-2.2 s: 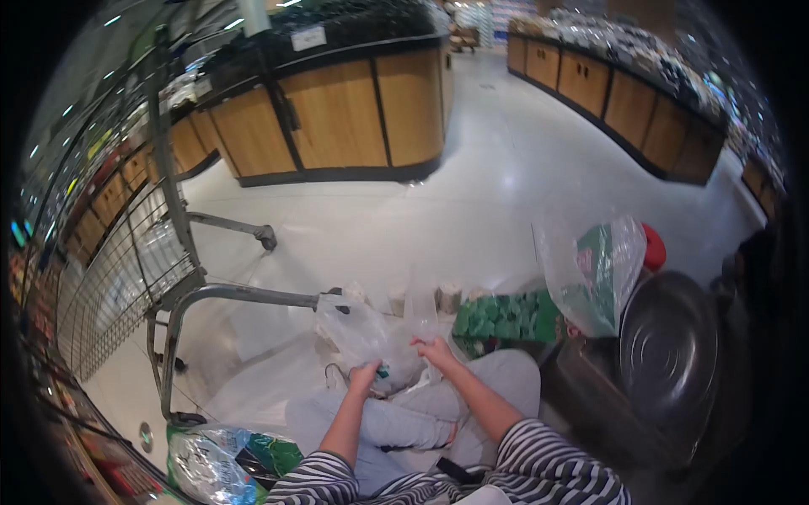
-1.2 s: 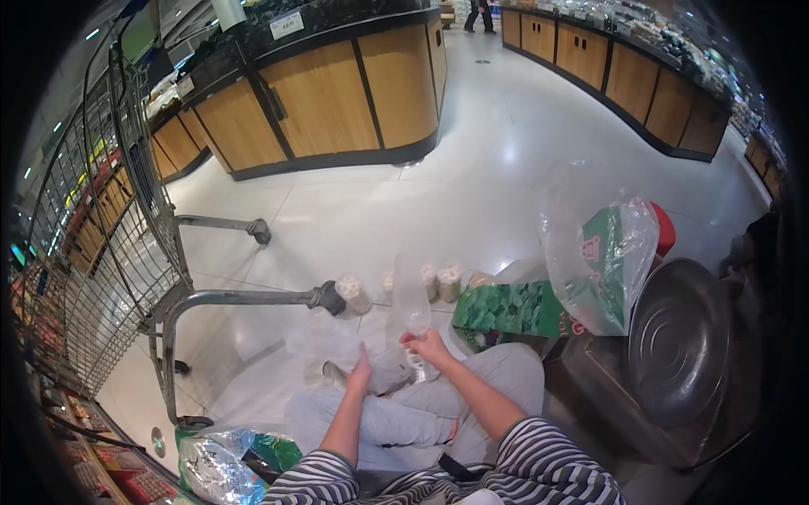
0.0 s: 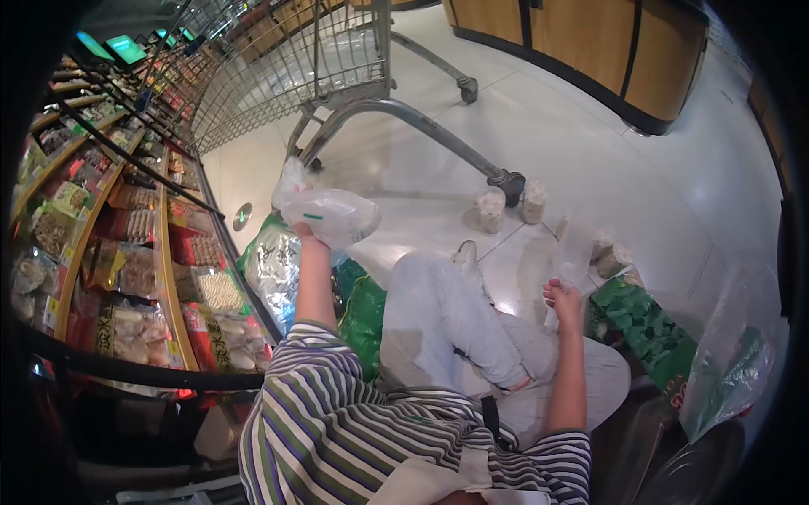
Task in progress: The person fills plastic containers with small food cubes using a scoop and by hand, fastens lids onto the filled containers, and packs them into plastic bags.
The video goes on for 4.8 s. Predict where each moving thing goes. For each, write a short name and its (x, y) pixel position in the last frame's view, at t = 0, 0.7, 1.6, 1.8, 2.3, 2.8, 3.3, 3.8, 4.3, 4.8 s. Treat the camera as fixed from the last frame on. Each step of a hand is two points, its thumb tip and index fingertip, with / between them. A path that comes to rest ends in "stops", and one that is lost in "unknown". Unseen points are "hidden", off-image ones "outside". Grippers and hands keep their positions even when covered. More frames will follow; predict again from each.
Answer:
clear plastic bag with green print: (329, 215) (337, 169) (391, 169) (407, 184) (533, 272) (547, 265) (541, 280) (545, 293) (534, 280) (536, 297)
translucent plastic scoop: (569, 256) (569, 251) (540, 247) (547, 246) (585, 234) (620, 219) (597, 221) (562, 247) (641, 267) (629, 282)
left hand: (290, 195)/(306, 184) (296, 175)/(313, 150) (344, 148)/(367, 135) (379, 159)/(405, 153) (541, 305)/(548, 286) (505, 271)/(503, 262) (531, 293)/(533, 282) (549, 310)/(551, 300) (459, 254)/(470, 262) (469, 288)/(479, 300)
right hand: (552, 287)/(550, 282) (549, 286)/(548, 283) (546, 286)/(554, 286) (555, 286)/(563, 284) (564, 264)/(565, 258) (592, 257)/(593, 255) (570, 269)/(583, 253) (558, 296)/(560, 288) (615, 319)/(616, 305) (621, 341)/(615, 318)

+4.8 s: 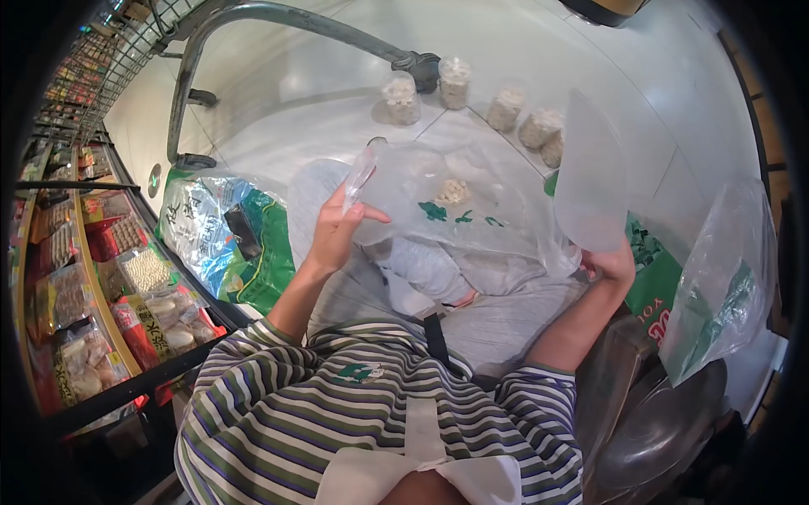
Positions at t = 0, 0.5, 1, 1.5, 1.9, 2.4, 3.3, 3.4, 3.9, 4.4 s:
clear plastic bag with green print: (461, 202) (469, 202) (458, 190) (469, 165) (469, 187) (461, 187) (451, 164) (457, 161) stops
translucent plastic scoop: (590, 179) (595, 160) (509, 230) (496, 174) (489, 178) (495, 176) (479, 176) (482, 174) stops
left hand: (364, 203)/(386, 214) (383, 199)/(397, 186) (390, 191)/(395, 156) (402, 174)/(418, 166) (412, 123)/(411, 120) (434, 143)/(433, 134) (402, 194)/(396, 166) (422, 183)/(418, 163) (436, 159)/(438, 153) (433, 156)/(434, 147)
right hand: (584, 255)/(573, 224) (602, 242)/(596, 213) (546, 277)/(564, 277) (529, 188)/(528, 184) (513, 193)/(509, 191) (513, 200)/(509, 199) (520, 198)/(518, 185) (525, 194)/(523, 182) (517, 186)/(511, 176) (517, 185)/(511, 175)

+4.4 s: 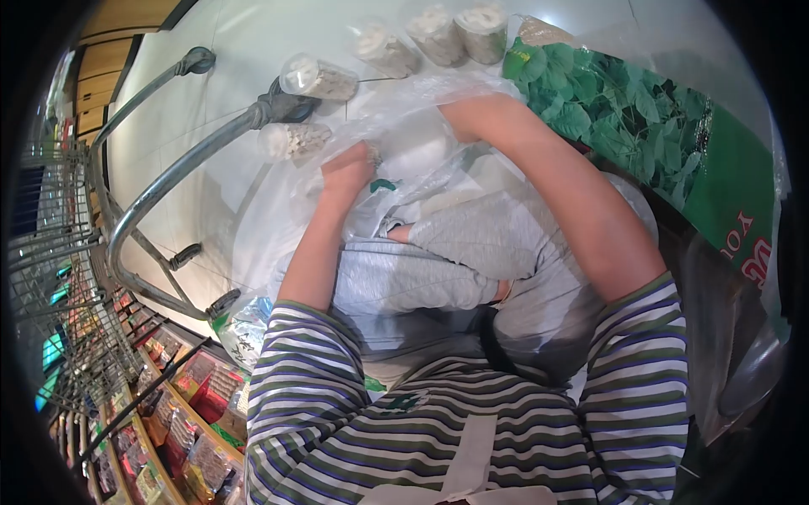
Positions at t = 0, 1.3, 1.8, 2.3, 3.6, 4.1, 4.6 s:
clear plastic bag with green print: (392, 151) (387, 147) (384, 147) (379, 152) (372, 142) stops
translucent plastic scoop: (413, 143) (403, 132) (400, 136) (404, 131) (405, 119) (409, 120) (406, 129)
left hand: (367, 163)/(361, 153) (362, 159)/(349, 150) (341, 160)/(325, 151) (390, 157)/(383, 138) (360, 158)/(349, 146) (356, 157)/(349, 153) (366, 141)/(360, 135)
right hand: (465, 125)/(451, 117) (459, 131)/(455, 109) (458, 130)/(455, 107) (457, 137)/(454, 111) (467, 107)/(463, 100) (471, 107)/(463, 98) (468, 118)/(461, 99)

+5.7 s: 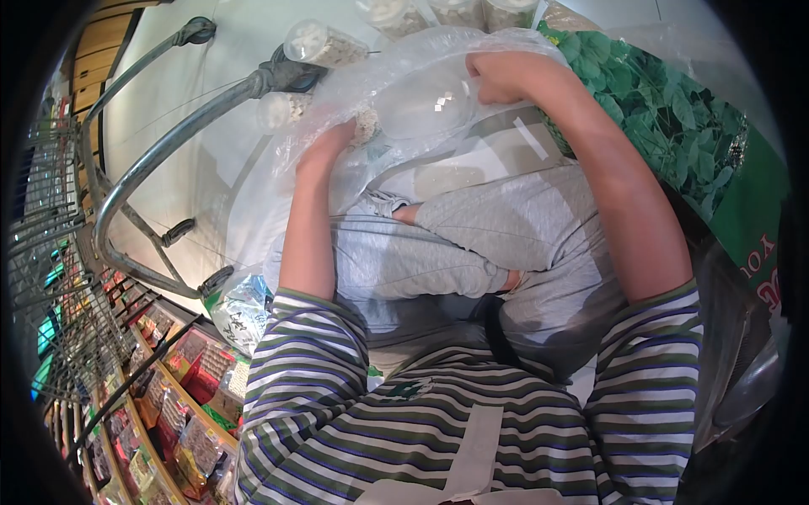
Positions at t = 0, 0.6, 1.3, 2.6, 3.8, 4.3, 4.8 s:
translucent plastic scoop: (426, 104) (410, 110) (422, 112) stops
left hand: (351, 121)/(344, 125) (351, 116)/(344, 114) (352, 120)/(349, 111) (349, 104)/(357, 99) (362, 102)/(355, 89) (364, 98)/(352, 86) (385, 107)/(378, 93)
right hand: (492, 93)/(484, 80) (483, 98)/(481, 85) (490, 112)/(481, 88) (491, 113)/(477, 90) (493, 111)/(483, 97) (491, 116)/(477, 93) (493, 114)/(478, 88)

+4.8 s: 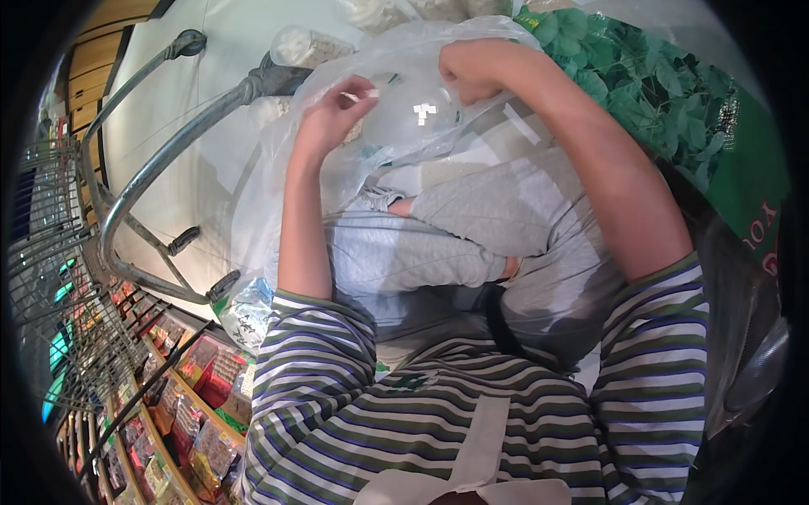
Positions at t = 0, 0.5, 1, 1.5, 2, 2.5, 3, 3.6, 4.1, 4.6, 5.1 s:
clear plastic bag with green print: (377, 114) (371, 115) (372, 110) (377, 105) (377, 103) (378, 108) (357, 125) (302, 162) (323, 154) (346, 154) (355, 157)
translucent plastic scoop: (407, 107) (397, 110) (402, 109) (408, 106) (411, 105) (409, 105) (378, 115) (361, 130) (375, 109) (369, 88) (365, 88)
left hand: (371, 103)/(363, 90) (343, 103)/(339, 104) (339, 108)/(330, 99) (339, 106)/(330, 98) (342, 102)/(332, 92) (371, 101)/(357, 99) (339, 158)/(312, 129) (316, 248)/(243, 185) (337, 233)/(265, 179) (366, 257)/(303, 207) (365, 272)/(338, 236)
right hand: (478, 101)/(461, 77) (462, 99)/(450, 76) (476, 99)/(460, 82) (474, 95)/(462, 81) (475, 96)/(468, 85) (472, 95)/(464, 82) (453, 102)/(446, 81) (457, 113)/(445, 81) (475, 101)/(462, 69) (448, 80)/(447, 49) (436, 78)/(440, 45)

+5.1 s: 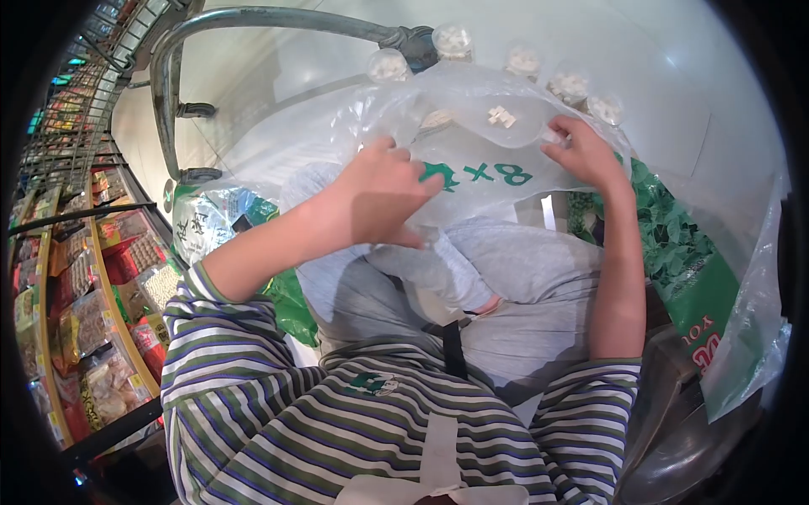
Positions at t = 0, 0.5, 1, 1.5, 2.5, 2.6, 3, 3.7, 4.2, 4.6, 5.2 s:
clear plastic bag with green print: (461, 149) (492, 138) (444, 173) (493, 158) (470, 171) (470, 171) (470, 171) (470, 171) (470, 171) (470, 171) (501, 159)
translucent plastic scoop: (496, 114) (450, 164) (600, 129) (542, 109) (476, 130) (477, 132) (471, 132) (495, 139) (503, 137) (464, 117) hidden
clear plastic container of food cubes: (388, 68) (388, 68) (388, 68) (388, 68) (395, 73) (395, 72) (397, 74) (395, 69) (398, 72) (401, 71) (404, 70)
left hand: (418, 230)/(419, 190) (386, 208)/(386, 203) (353, 96)/(357, 64) (477, 199)/(489, 166) (391, 89)/(372, 49) (393, 86)/(373, 48) (391, 87)/(376, 58) (379, 87)/(368, 57) (378, 90)/(369, 59) stops
right hand: (547, 145)/(558, 128) (529, 215)/(536, 194) (655, 209)/(649, 183) (589, 169)/(583, 150) (521, 171)/(529, 154) (518, 172)/(526, 156) (509, 172)/(515, 145) (512, 195)/(524, 133) (537, 191)/(533, 145) (436, 136)/(418, 120) (487, 144)/(485, 141)

